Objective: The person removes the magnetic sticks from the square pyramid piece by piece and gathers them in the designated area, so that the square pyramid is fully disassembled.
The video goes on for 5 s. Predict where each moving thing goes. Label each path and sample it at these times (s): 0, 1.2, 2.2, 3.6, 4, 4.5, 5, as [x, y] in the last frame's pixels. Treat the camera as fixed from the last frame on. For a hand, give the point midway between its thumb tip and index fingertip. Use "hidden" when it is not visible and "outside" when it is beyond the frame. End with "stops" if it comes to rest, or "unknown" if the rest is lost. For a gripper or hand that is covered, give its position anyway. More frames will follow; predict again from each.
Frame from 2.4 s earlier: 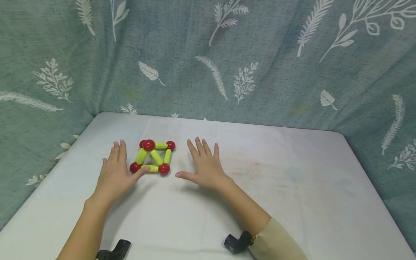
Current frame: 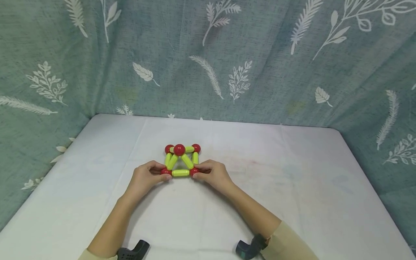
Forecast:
magnetic stick-and-ball pyramid frame: [181, 162] [218, 178] [225, 189] [221, 194] [222, 197] [222, 203] [222, 209]
red magnetic ball: [179, 150] [218, 167] [227, 177] [230, 180] [231, 178] [228, 182] [228, 186]
lime green magnetic stick: [187, 162] [225, 180] [235, 192] [236, 194] [223, 203] [228, 209] [233, 216]
left hand: [162, 173] [195, 190] [214, 189] [208, 185] [205, 185] [214, 178] [212, 187]
right hand: [186, 170] [223, 190] [218, 177] [220, 183] [220, 179] [220, 184] [217, 190]

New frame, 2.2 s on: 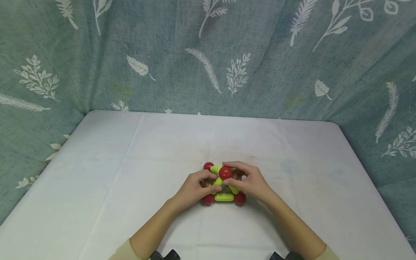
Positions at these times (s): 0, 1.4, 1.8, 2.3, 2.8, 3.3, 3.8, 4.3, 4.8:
magnetic stick-and-ball pyramid frame: [224, 185] [219, 191] [221, 193] [220, 200] [221, 205] [220, 203] [225, 213] [224, 213] [219, 210]
red magnetic ball: [226, 173] [228, 176] [230, 174] [227, 178] [226, 182] [232, 178] [231, 181] [224, 185] [227, 178]
lime green magnetic stick: hidden hidden hidden hidden hidden [223, 184] [223, 194] [225, 193] [228, 192]
lime green magnetic stick: [234, 188] [235, 191] [222, 200] [226, 205] [232, 212] [231, 209] [242, 214] [239, 212] [234, 202]
left hand: [213, 185] [206, 181] [203, 181] [212, 174] [211, 183] [206, 184] [213, 184] [219, 186] [216, 183]
right hand: [216, 173] [218, 179] [219, 175] [218, 180] [215, 187] [222, 183] [221, 184] [213, 188] [218, 181]

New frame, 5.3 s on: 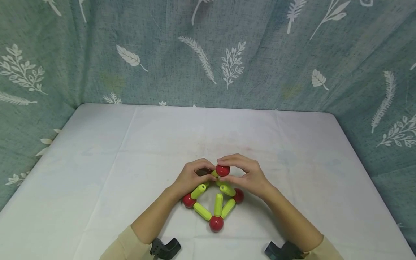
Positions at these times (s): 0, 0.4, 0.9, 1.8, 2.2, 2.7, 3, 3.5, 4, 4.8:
magnetic stick-and-ball pyramid frame: [214, 199] [212, 189] [209, 183] stops
red magnetic ball: [223, 170] [237, 155] [250, 140] [257, 126] [256, 127] [253, 124] [253, 123] [254, 126] [253, 131] [253, 122]
lime green magnetic stick: [222, 183] [221, 175] [221, 169] stops
lime green magnetic stick: [228, 190] [218, 193] [218, 184] stops
left hand: [209, 174] [202, 166] [197, 160] [195, 157] [195, 158] stops
right hand: [213, 172] [228, 157] [238, 140] [246, 125] [245, 124] [244, 122] [244, 122] [247, 124] [243, 129] [244, 120]

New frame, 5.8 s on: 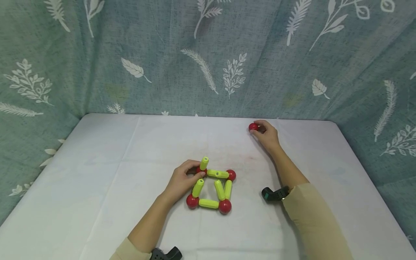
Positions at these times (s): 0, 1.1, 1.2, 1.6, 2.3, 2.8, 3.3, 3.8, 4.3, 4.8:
magnetic stick-and-ball pyramid frame: [212, 189] [212, 189] [212, 189] [212, 189] [212, 189] [212, 189] [212, 189] [212, 189] [215, 190] [219, 195]
lime green magnetic stick: [220, 190] [220, 190] [220, 190] [220, 190] [220, 190] [220, 190] [220, 190] [220, 190] [223, 191] [228, 196]
left hand: [197, 170] [198, 170] [198, 170] [197, 170] [198, 170] [198, 170] [197, 169] [198, 169] [199, 173] [201, 178]
right hand: [245, 126] [248, 129] [248, 129] [247, 129] [249, 132] [249, 131] [251, 130] [251, 135] [233, 149] [218, 180]

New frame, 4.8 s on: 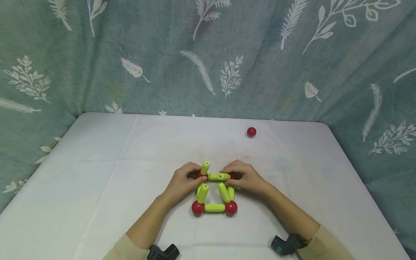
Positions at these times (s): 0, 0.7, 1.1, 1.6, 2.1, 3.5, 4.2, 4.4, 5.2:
magnetic stick-and-ball pyramid frame: [216, 192] [219, 191] [219, 191] [219, 191] [219, 191] [219, 190] [219, 191] [219, 191] [218, 181]
lime green magnetic stick: [224, 176] [227, 166] [229, 162] [245, 148] [244, 153] [254, 147] stops
lime green magnetic stick: [224, 193] [228, 191] [228, 190] [228, 191] [227, 191] [228, 191] [228, 191] [228, 190] [229, 177]
right hand: [215, 178] [218, 172] [219, 168] [234, 150] [233, 155] [244, 148] [237, 154] [229, 164] [218, 177]

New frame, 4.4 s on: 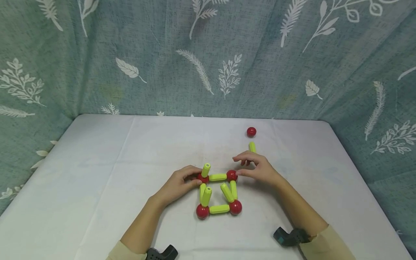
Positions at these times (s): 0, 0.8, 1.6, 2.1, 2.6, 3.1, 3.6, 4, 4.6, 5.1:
magnetic stick-and-ball pyramid frame: [218, 194] [218, 183] [216, 173] [219, 174] [221, 176] [224, 178] stops
lime green magnetic stick: [228, 193] [228, 180] [238, 162] [239, 160] [243, 157] [250, 150] [257, 147] [262, 148] [266, 148] [271, 146]
left hand: [197, 177] [193, 172] [190, 169] [193, 177] [195, 183] [197, 185] [198, 189] stops
right hand: [228, 166] [218, 180] [228, 161] [228, 159] [232, 156] [240, 148] [255, 147] [250, 146] [254, 148] [255, 144]

